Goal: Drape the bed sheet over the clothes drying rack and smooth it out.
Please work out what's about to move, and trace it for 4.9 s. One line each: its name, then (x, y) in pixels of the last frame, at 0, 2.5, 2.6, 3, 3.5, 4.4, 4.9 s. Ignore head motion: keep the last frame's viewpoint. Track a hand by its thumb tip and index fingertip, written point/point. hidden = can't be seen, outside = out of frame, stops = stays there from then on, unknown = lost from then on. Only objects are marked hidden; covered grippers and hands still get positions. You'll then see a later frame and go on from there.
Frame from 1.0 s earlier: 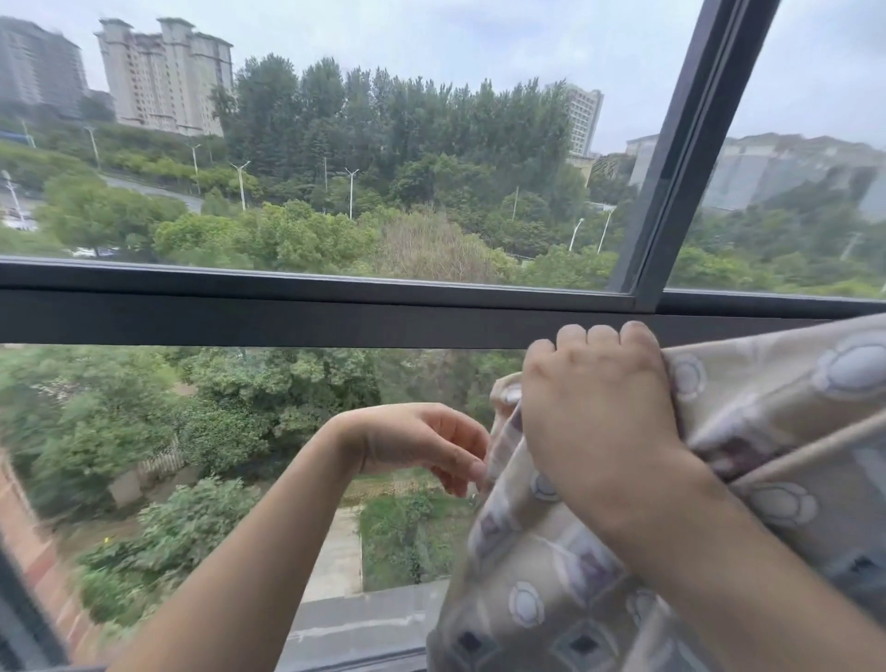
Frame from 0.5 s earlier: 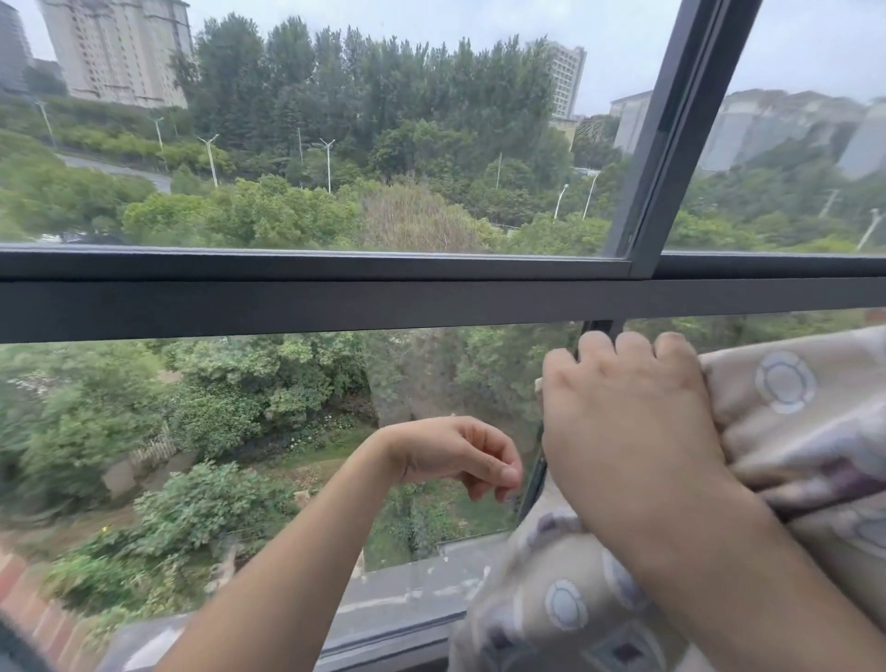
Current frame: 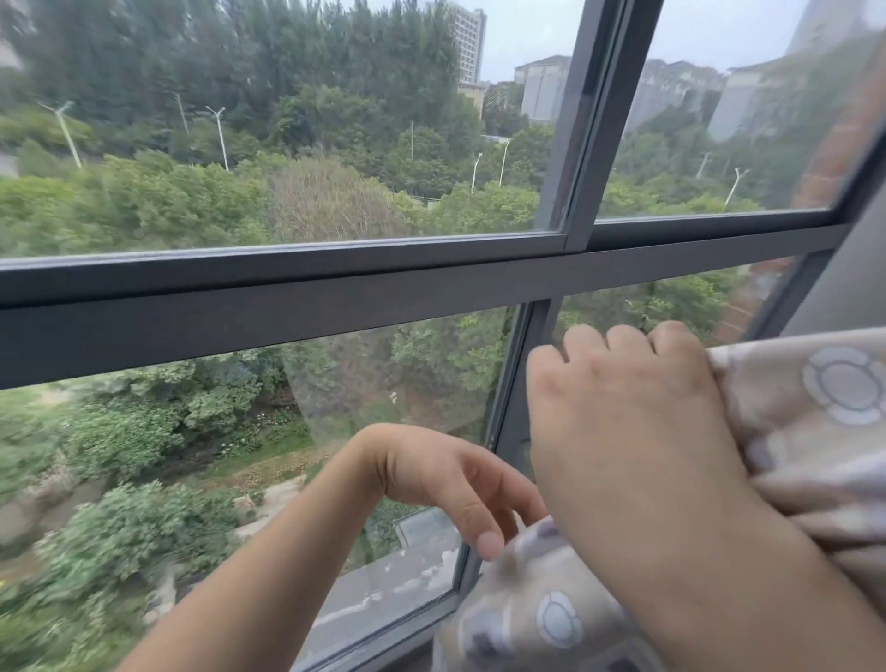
beige patterned bed sheet: (775, 457) hidden hidden hidden outside outside outside
left hand: (500, 570)/(571, 563) (780, 556)/(828, 563) (780, 552)/(823, 562) (786, 547)/(835, 562) (805, 549)/(861, 559) (856, 475)/(868, 474) (871, 413)/(876, 415)

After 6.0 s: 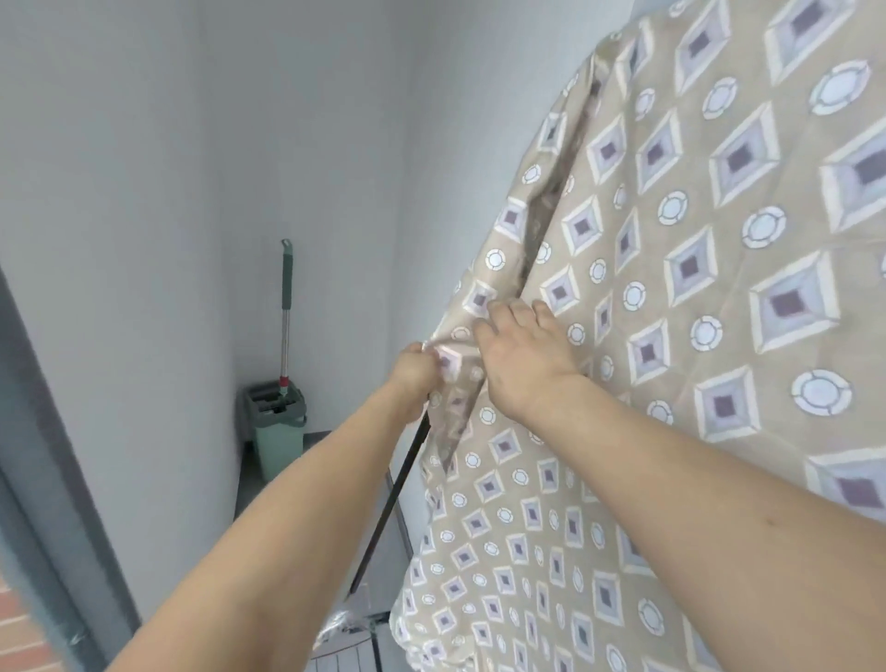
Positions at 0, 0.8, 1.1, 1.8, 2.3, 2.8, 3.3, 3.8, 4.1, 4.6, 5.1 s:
beige patterned bed sheet: (664, 346) (587, 315) (615, 307) (643, 309) (659, 334) (638, 329) (643, 342) (728, 360) (807, 411) outside outside
left hand: (431, 357)/(443, 359) (375, 293)/(370, 306) (446, 290)/(445, 274) (504, 374)/(458, 316) (439, 325)/(436, 341) (389, 282)/(390, 304) (399, 284)/(395, 305) (460, 321)/(442, 298) (563, 368)/(533, 330) outside unknown
right hand: (490, 361)/(478, 310) (484, 332)/(469, 274) (484, 309)/(471, 248) (506, 302)/(488, 237) (534, 347)/(533, 286) (540, 364)/(536, 347) (551, 356)/(541, 345) (658, 410)/(638, 327) outside/(885, 362) unknown

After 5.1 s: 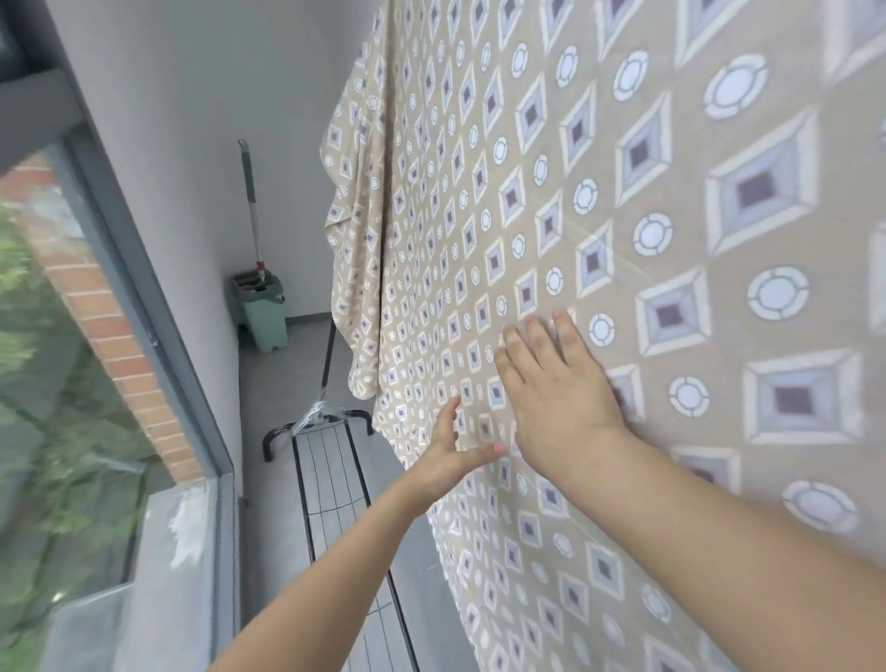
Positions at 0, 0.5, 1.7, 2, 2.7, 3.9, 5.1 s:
left hand: (504, 443)/(460, 393) (563, 573)/(492, 502) outside/(448, 594) outside/(388, 592) outside/(370, 641) unknown
right hand: (502, 413)/(497, 326) (587, 519)/(569, 435) (671, 661)/(618, 533) outside/(562, 564) outside unknown

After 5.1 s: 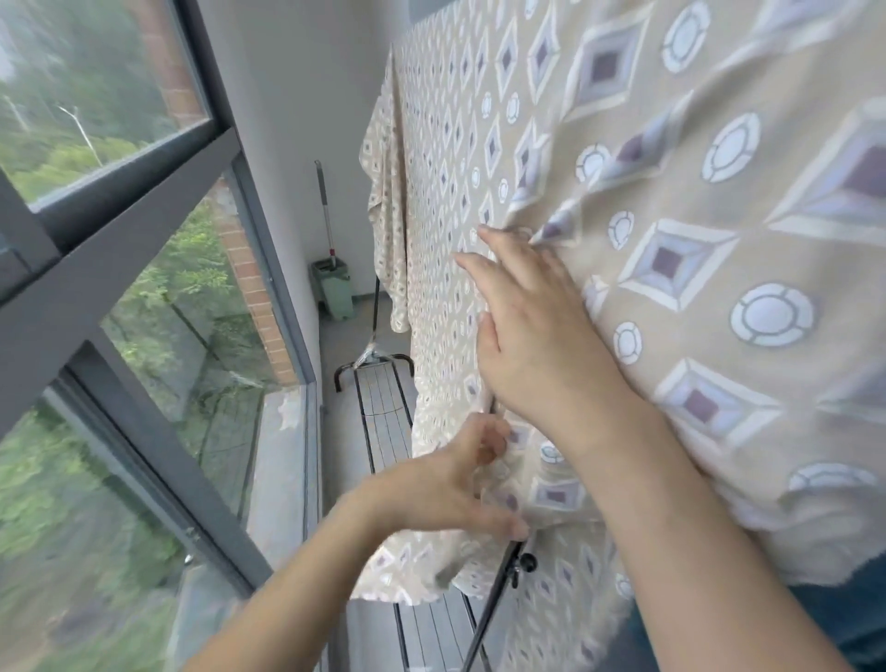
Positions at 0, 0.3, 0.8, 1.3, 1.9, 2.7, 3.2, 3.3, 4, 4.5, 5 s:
beige patterned bed sheet: (637, 305) (640, 306) (589, 223) (509, 283) (561, 158) (613, 196) (655, 227) (671, 228) (670, 280) (627, 300) (574, 289)
left hand: (526, 532)/(517, 447) (518, 463)/(521, 450) (429, 345)/(424, 327) (351, 242)/(347, 226) (512, 308)/(549, 268) unknown
right hand: (501, 316)/(465, 254) (494, 331)/(462, 264) (473, 293)/(445, 218) (718, 115)/outside (652, 65)/outside unknown

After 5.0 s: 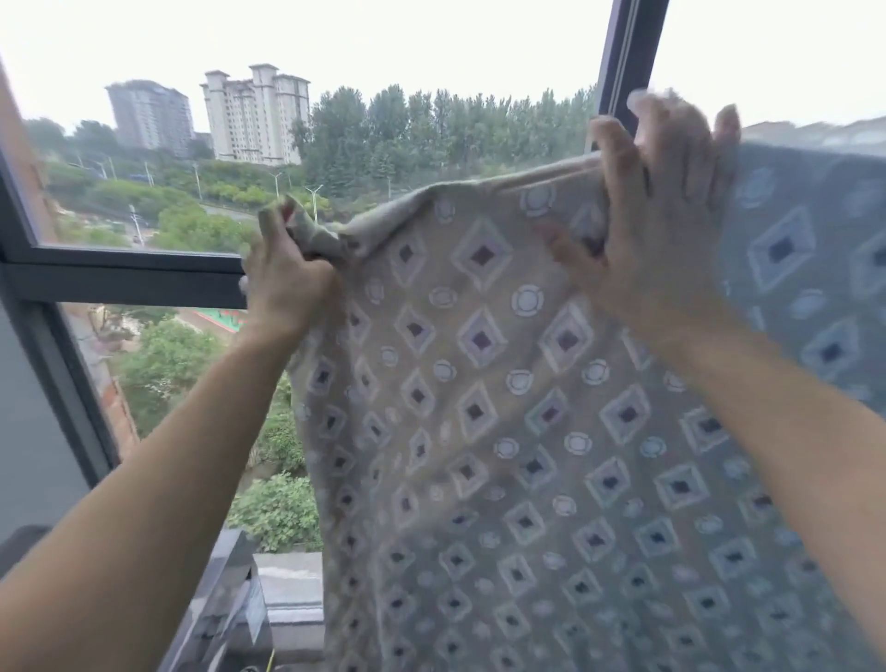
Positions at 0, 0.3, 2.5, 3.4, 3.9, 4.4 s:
beige patterned bed sheet: (581, 430) (712, 426) outside hidden hidden outside
left hand: (315, 248)/(295, 220) (551, 238)/(513, 232) unknown
right hand: (546, 205)/(612, 121) (696, 159)/(716, 116) outside unknown

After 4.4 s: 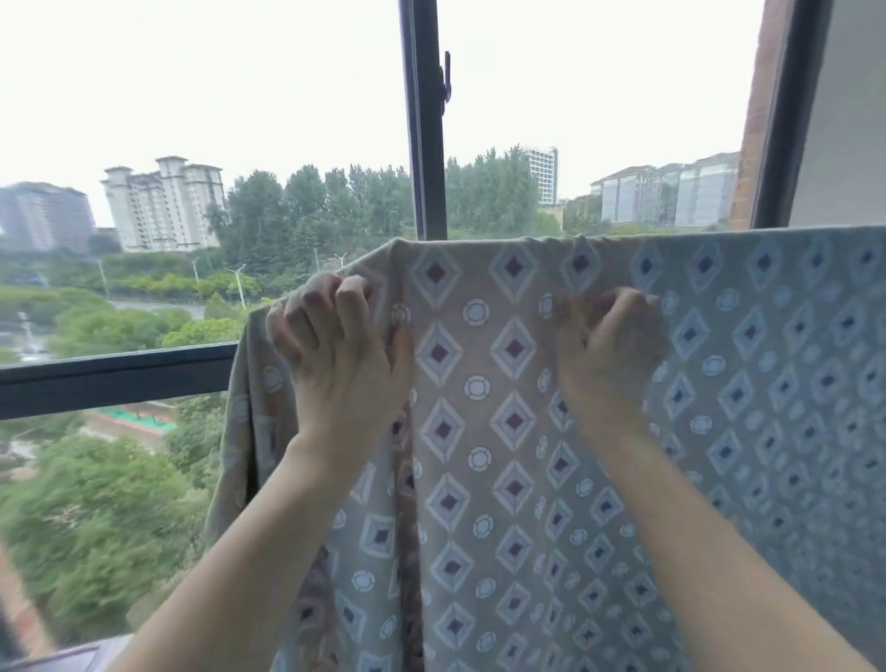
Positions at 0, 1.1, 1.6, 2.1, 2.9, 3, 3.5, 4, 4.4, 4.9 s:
beige patterned bed sheet: (554, 457) (540, 447) (504, 436) (519, 409) (508, 415) (518, 416) (581, 420) (578, 398) (627, 391) (692, 379)
left hand: (400, 327)/(349, 303) (397, 339)/(339, 345) (342, 269)/(336, 289) (400, 212)/(394, 250) (365, 187)/(343, 234) (396, 195)/(379, 233) (510, 223)/(487, 244) (504, 217)/(475, 257) (651, 239)/(630, 233) (678, 219)/(647, 254)
right hand: (566, 287)/(596, 310) (477, 277)/(486, 292) (436, 240)/(443, 250) (429, 224)/(438, 243) (558, 226)/(575, 241) (563, 223)/(579, 242) (614, 230)/(620, 242) (565, 246)/(564, 264) (734, 216)/(729, 236) (695, 210)/(698, 231)

